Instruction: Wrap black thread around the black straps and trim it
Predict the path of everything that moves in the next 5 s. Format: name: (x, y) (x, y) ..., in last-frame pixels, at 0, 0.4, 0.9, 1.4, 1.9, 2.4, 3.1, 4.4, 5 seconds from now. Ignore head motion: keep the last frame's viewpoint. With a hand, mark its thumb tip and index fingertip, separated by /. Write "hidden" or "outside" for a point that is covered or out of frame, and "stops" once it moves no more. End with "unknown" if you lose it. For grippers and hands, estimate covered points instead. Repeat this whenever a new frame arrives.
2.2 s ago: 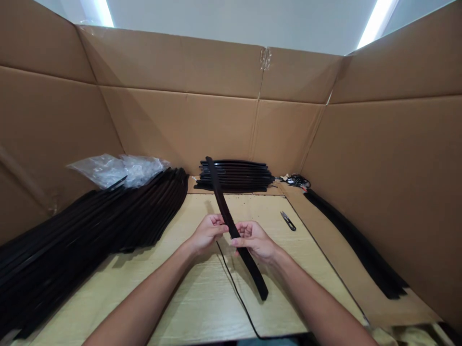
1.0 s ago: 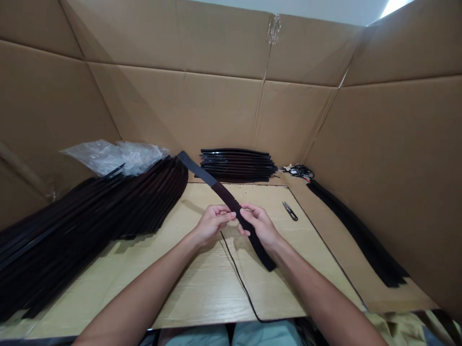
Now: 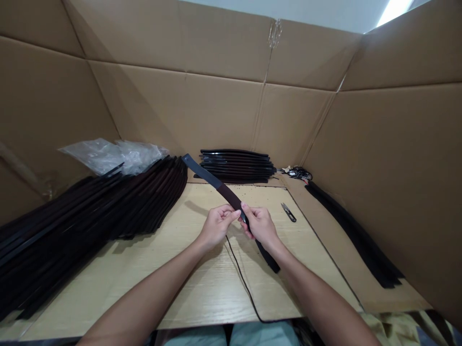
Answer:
curved black strap: (234, 203) (231, 202) (233, 206) (231, 199) (230, 199) (228, 199) (225, 195) (226, 198) (220, 193)
left hand: (244, 212)/(241, 218) (239, 209)/(235, 215) (236, 208)/(231, 213) (228, 194)/(223, 204) (230, 196)/(225, 206) (231, 196)/(223, 207) (229, 201)/(221, 204) (225, 200)/(216, 206) (227, 202)/(217, 203)
right hand: (240, 202)/(241, 222) (242, 205)/(236, 219) (239, 217)/(237, 216) (222, 211)/(233, 206) (229, 195)/(232, 210) (233, 197)/(233, 208) (223, 211)/(229, 204) (223, 215)/(233, 208) (221, 217)/(226, 206)

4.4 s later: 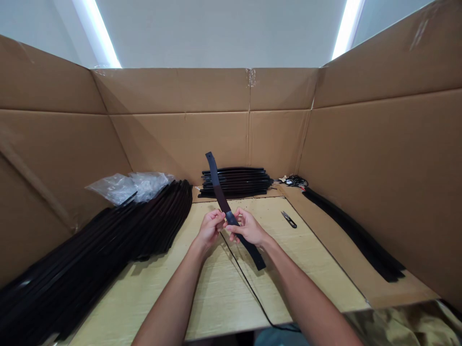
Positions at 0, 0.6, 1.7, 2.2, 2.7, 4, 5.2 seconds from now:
curved black strap: (227, 211) (222, 208) (224, 207) (226, 207) (227, 210) (223, 207) (219, 206)
right hand: (226, 226)/(235, 220) (225, 228)/(229, 219) (226, 220)/(230, 215) (228, 216)/(234, 216) (225, 225)/(229, 219) stops

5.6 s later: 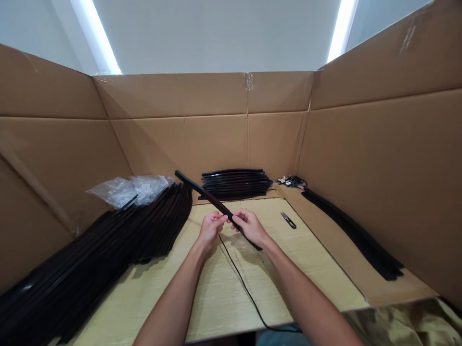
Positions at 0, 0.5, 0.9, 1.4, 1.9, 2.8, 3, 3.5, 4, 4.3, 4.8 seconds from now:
left hand: (229, 217)/(220, 220) (230, 221)/(219, 222) (231, 222)/(220, 224) (231, 221)/(223, 222) (232, 220)/(231, 223) (229, 216)/(222, 221) (230, 220)/(226, 219) stops
right hand: (228, 219)/(231, 221) (225, 229)/(225, 222) (226, 229)/(234, 223) (224, 230)/(228, 220) (231, 214)/(235, 222) (232, 214)/(234, 222) (227, 224)/(228, 218) (229, 216)/(233, 222) (231, 212)/(235, 220) (228, 220)/(231, 217) (229, 217)/(233, 220)

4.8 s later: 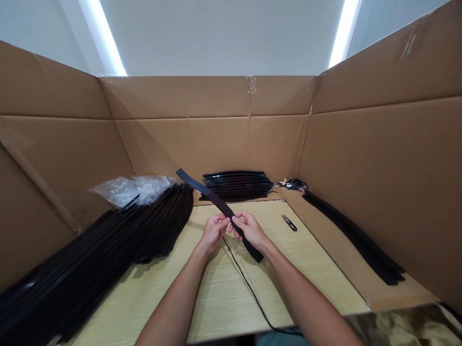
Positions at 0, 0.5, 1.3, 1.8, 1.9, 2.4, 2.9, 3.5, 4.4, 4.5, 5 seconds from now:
black thread: (248, 284) (247, 283) (246, 284) (245, 285) (245, 284) (245, 285) (244, 282) (246, 273) (241, 265) stops
right hand: (230, 218)/(235, 221) (231, 217)/(234, 221) (229, 223)/(230, 220) (227, 226)/(235, 222) (230, 221)/(235, 222) (229, 228)/(233, 213) (229, 227)/(234, 212) (232, 186)/(228, 188) (220, 183)/(220, 187) stops

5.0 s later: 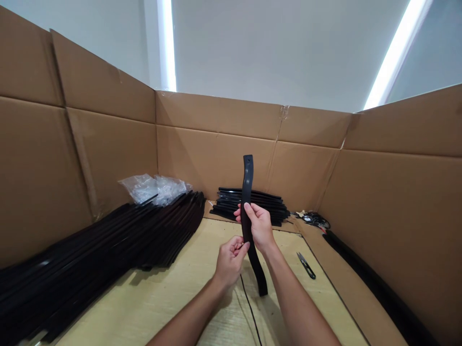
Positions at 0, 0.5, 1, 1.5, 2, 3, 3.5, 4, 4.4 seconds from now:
curved black strap: (247, 229) (248, 229) (231, 225) (230, 230) (232, 230) (229, 226) (232, 225) (237, 234) (236, 229)
black thread: (250, 306) (251, 305) (239, 299) (237, 311) (240, 318) (239, 319) (242, 324) stops
left hand: (251, 243)/(245, 252) (252, 242)/(246, 250) (235, 230)/(228, 240) (239, 241)/(230, 242) (235, 238)/(223, 243) (238, 240)/(226, 241) (239, 239)/(225, 242) (240, 245)/(227, 245) (239, 240)/(227, 243)
right hand: (245, 202)/(238, 207) (253, 200)/(240, 203) (239, 230)/(230, 250) (238, 246)/(240, 255) (240, 241)/(243, 248) (235, 250)/(237, 241) (240, 240)/(243, 247) (233, 256)/(240, 248) (240, 241)/(243, 245)

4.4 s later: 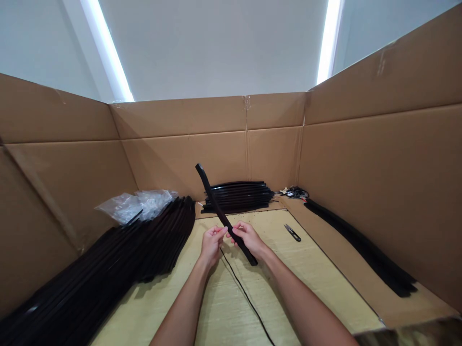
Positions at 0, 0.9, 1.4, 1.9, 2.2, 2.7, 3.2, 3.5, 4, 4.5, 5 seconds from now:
curved black strap: (224, 220) (219, 225) (226, 221) (220, 219) (222, 220) (223, 225) (226, 219) (226, 219) (226, 218) (226, 217) (214, 217)
black thread: (245, 293) (245, 295) (244, 294) (243, 295) (243, 295) (244, 295) (244, 300) (246, 301) stops
left hand: (229, 228)/(220, 235) (230, 233)/(221, 235) (230, 230)/(221, 236) (231, 234)/(222, 236) (230, 232)/(222, 237) (230, 234)/(223, 236) (234, 234)/(232, 236) (233, 231)/(233, 234) (233, 229)/(229, 234) stops
right hand: (229, 229)/(234, 232) (225, 241)/(228, 230) (226, 233)/(231, 232) (225, 244)/(227, 229) (226, 238)/(232, 234) (224, 247)/(227, 229) (226, 242)/(235, 233) (230, 227)/(230, 235) (231, 224)/(234, 241) (230, 224)/(233, 239) (227, 236)/(227, 235)

